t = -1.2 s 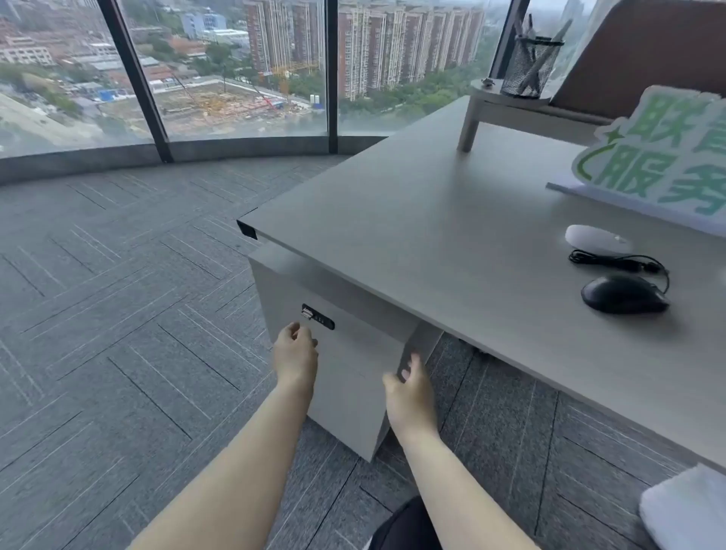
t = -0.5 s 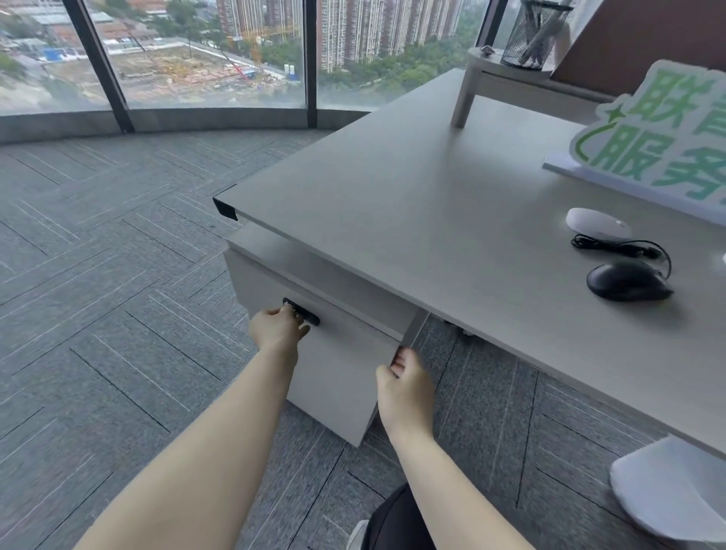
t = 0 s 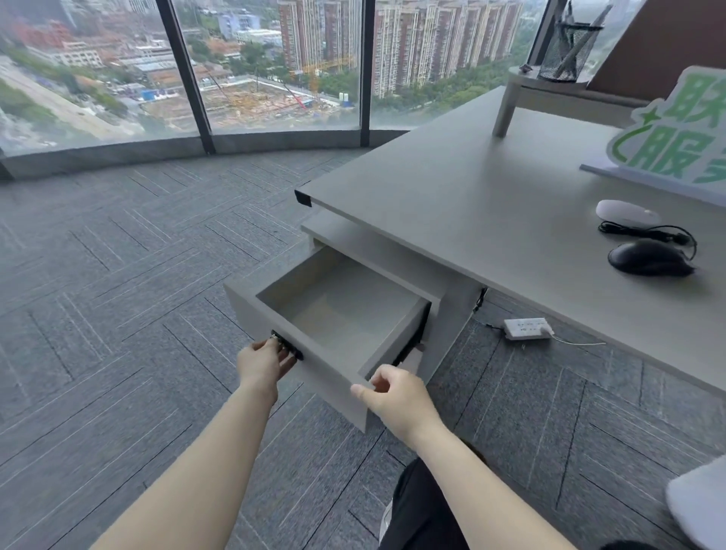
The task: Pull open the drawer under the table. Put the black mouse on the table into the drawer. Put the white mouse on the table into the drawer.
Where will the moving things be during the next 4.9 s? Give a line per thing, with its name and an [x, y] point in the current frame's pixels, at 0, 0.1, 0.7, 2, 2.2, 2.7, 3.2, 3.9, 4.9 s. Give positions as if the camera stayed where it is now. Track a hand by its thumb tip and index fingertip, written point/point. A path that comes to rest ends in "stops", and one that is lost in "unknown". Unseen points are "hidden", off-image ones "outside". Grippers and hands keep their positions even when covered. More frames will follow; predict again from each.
gray cabinet drawer: [331, 321] [322, 329] [301, 357] [307, 345] stops
black wired mouse: [649, 259] [649, 259] [649, 259] [670, 260] [657, 221] [385, 167] [305, 304] [323, 310] hidden
black wired mouse: hidden hidden hidden outside outside [488, 189] [354, 306] [349, 331] hidden
left hand: [277, 343]/[278, 341] [261, 357]/[262, 355] [200, 404]/[202, 406] [687, 276]/[664, 245] [679, 236]/[645, 195] [405, 179]/[369, 146] [312, 305]/[283, 295] [325, 293]/[312, 289] [653, 233]/[645, 199]
right hand: [353, 384]/[377, 399] [334, 406]/[360, 417] [276, 474]/[308, 475] outside outside [493, 205]/[507, 157] [352, 310]/[354, 285] [361, 304]/[355, 283] outside

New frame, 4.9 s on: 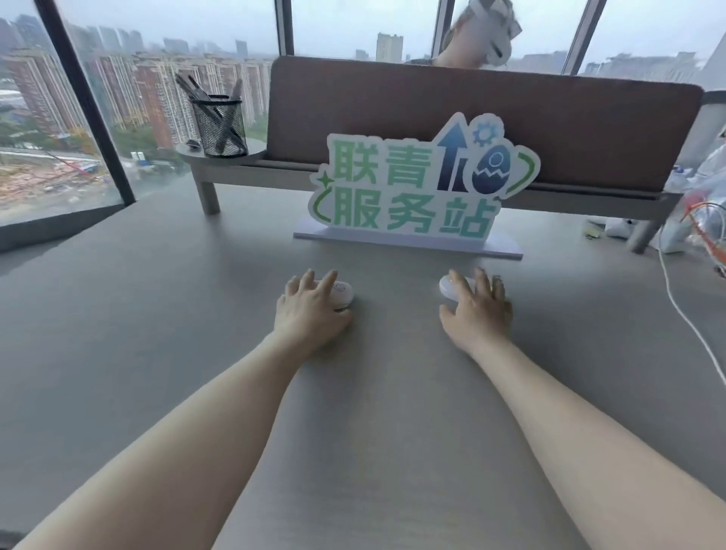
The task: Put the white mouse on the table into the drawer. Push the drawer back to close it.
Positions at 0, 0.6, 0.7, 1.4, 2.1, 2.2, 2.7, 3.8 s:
white wireless mouse: [334, 295] [214, 353] [98, 409] outside outside outside outside hidden
white wireless mouse: [457, 288] [346, 324] [256, 349] outside outside outside outside hidden
left hand: [346, 311]/[334, 272] [232, 366]/[214, 330] [131, 417]/[101, 377] outside outside outside outside outside
right hand: [447, 304]/[455, 270] [337, 346]/[341, 308] [237, 382]/[239, 331] outside outside outside unknown

